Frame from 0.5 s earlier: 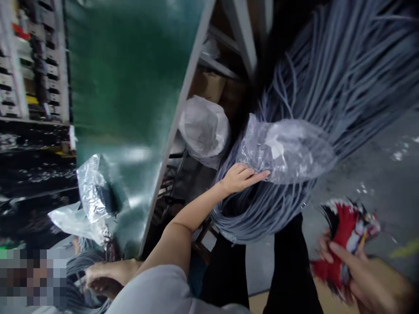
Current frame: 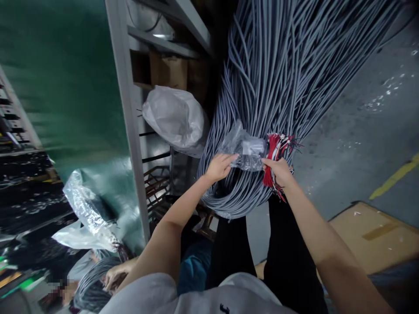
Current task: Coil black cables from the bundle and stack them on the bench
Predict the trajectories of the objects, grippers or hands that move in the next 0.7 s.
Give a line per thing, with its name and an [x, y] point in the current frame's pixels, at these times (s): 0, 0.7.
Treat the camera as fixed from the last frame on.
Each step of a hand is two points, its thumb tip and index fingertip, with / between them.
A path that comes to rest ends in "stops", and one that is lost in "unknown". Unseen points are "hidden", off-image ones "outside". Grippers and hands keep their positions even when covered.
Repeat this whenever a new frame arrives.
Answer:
clear plastic bag with white label: [244, 150] [352, 223]
bunch of short red, white and black wires: [277, 161] outside
left hand: [230, 160]/[236, 152] [344, 213]/[334, 206]
right hand: [260, 159]/[266, 161] [408, 270]/[390, 252]

